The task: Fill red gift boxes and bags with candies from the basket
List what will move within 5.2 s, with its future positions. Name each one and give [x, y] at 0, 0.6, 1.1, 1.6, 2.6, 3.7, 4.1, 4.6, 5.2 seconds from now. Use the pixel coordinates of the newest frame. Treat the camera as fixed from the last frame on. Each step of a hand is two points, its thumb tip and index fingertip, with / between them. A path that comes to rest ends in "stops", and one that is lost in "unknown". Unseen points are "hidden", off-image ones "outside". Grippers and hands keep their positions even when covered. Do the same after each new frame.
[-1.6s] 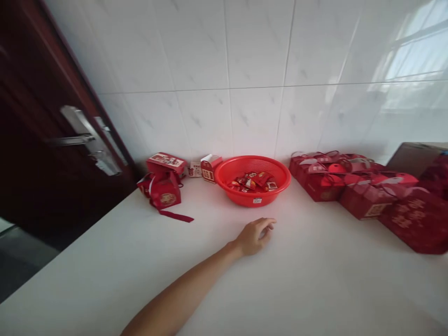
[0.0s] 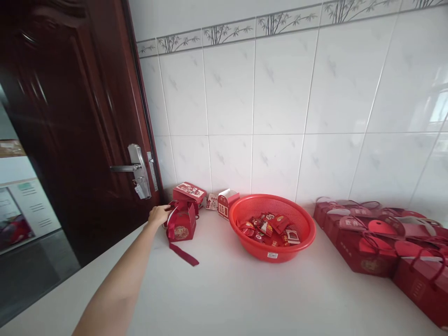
red gift box with rope handles: [172, 211] [204, 236] [266, 286] [266, 298] outside outside outside [267, 308] [272, 332]

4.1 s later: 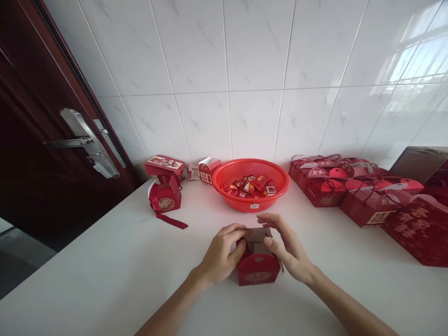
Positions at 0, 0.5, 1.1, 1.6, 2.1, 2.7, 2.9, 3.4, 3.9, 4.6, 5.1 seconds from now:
red gift box with rope handles: [258, 260] [249, 243] [253, 256] [253, 256] [243, 253] [248, 246] [250, 246] [246, 243] [246, 241] [244, 233] [241, 237]
left hand: [244, 237]/[255, 235] [247, 234]/[247, 221] [249, 235]/[254, 245] [247, 237]/[252, 241] [236, 223]/[231, 235] [221, 232]/[233, 245] [221, 237]/[241, 232] [238, 229]/[237, 215] [252, 269]/[238, 211] [251, 250]/[234, 208] [202, 210]/[211, 203]
right hand: [266, 236]/[259, 219] [264, 237]/[261, 230] [257, 250]/[254, 238] [255, 256]/[252, 240] [263, 243]/[258, 235] [269, 231]/[265, 227] [270, 229]/[266, 223] [263, 235]/[262, 218] [258, 254]/[256, 216] [259, 230]/[264, 203] [252, 188]/[252, 184]

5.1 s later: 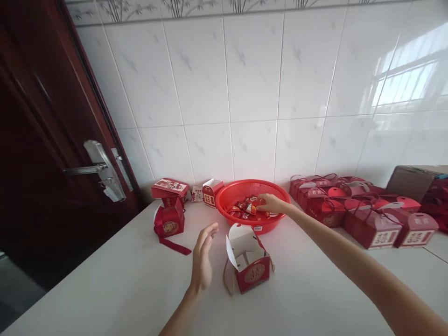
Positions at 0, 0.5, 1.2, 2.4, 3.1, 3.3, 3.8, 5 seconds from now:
handful of small wrapped candies: hidden hidden hidden [238, 212] [255, 196] [252, 196] stops
left hand: [209, 235]/[217, 226] [218, 235]/[226, 239] [224, 237]/[229, 247] [224, 237]/[229, 247] [226, 202]/[228, 202] [241, 192]/[239, 188] [251, 205]/[248, 193] [251, 195]/[248, 200]
right hand: [256, 210]/[255, 205] [234, 214]/[234, 206] [249, 202]/[249, 195] [240, 222]/[233, 218] [253, 193]/[255, 191] [252, 194]/[254, 192] [252, 193]/[253, 192] [254, 188]/[251, 196]

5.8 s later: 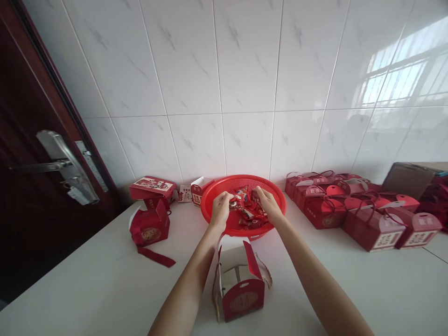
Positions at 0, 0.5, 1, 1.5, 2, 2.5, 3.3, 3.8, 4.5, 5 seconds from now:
handful of small wrapped candies: [239, 199] [235, 199] [234, 200] [233, 200] [232, 196] [230, 195] [229, 196] stops

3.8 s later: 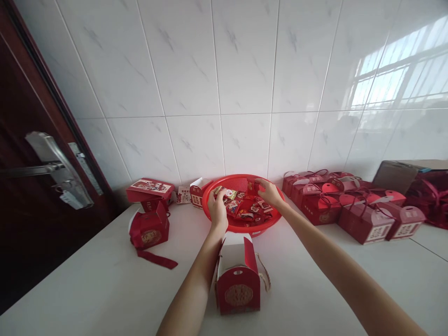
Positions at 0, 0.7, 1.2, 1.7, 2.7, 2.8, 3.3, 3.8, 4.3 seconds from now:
handful of small wrapped candies: [226, 194] [225, 196] [227, 197] [227, 197] [226, 197] [224, 198] [231, 234] hidden hidden
red candy packets: hidden hidden hidden [248, 213] [253, 192] [254, 190] [250, 201] [256, 200] [245, 206]
left hand: [224, 189]/[222, 188] [220, 190]/[219, 192] [222, 190]/[221, 191] [223, 189]/[222, 191] [225, 189]/[223, 188] [225, 191]/[223, 187] [237, 243]/[241, 236] [240, 246]/[238, 214] [239, 204]/[238, 209]
right hand: [260, 192]/[251, 180] [262, 202]/[249, 195] [258, 205]/[253, 200] [251, 226]/[247, 224] [260, 200]/[254, 188] [263, 198]/[257, 188] [257, 207]/[251, 197] [258, 205]/[254, 196] [249, 211]/[246, 195]

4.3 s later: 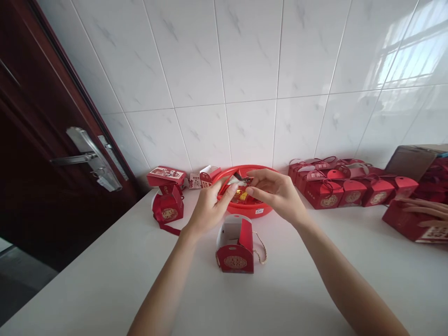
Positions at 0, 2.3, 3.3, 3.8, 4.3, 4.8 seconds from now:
red gift box with rope handles: [235, 247] [249, 253] [249, 255] [246, 256] stops
red candy packets: [244, 186] [254, 233] [252, 248] [252, 248] hidden hidden
left hand: [238, 184]/[239, 189] [240, 246]/[244, 235] [241, 258]/[250, 233] [244, 252]/[243, 232] [253, 247]/[254, 244] [248, 258]/[239, 246]
right hand: [246, 189]/[245, 177] [254, 228]/[251, 228] [269, 240]/[259, 242] [268, 256]/[260, 242] unknown

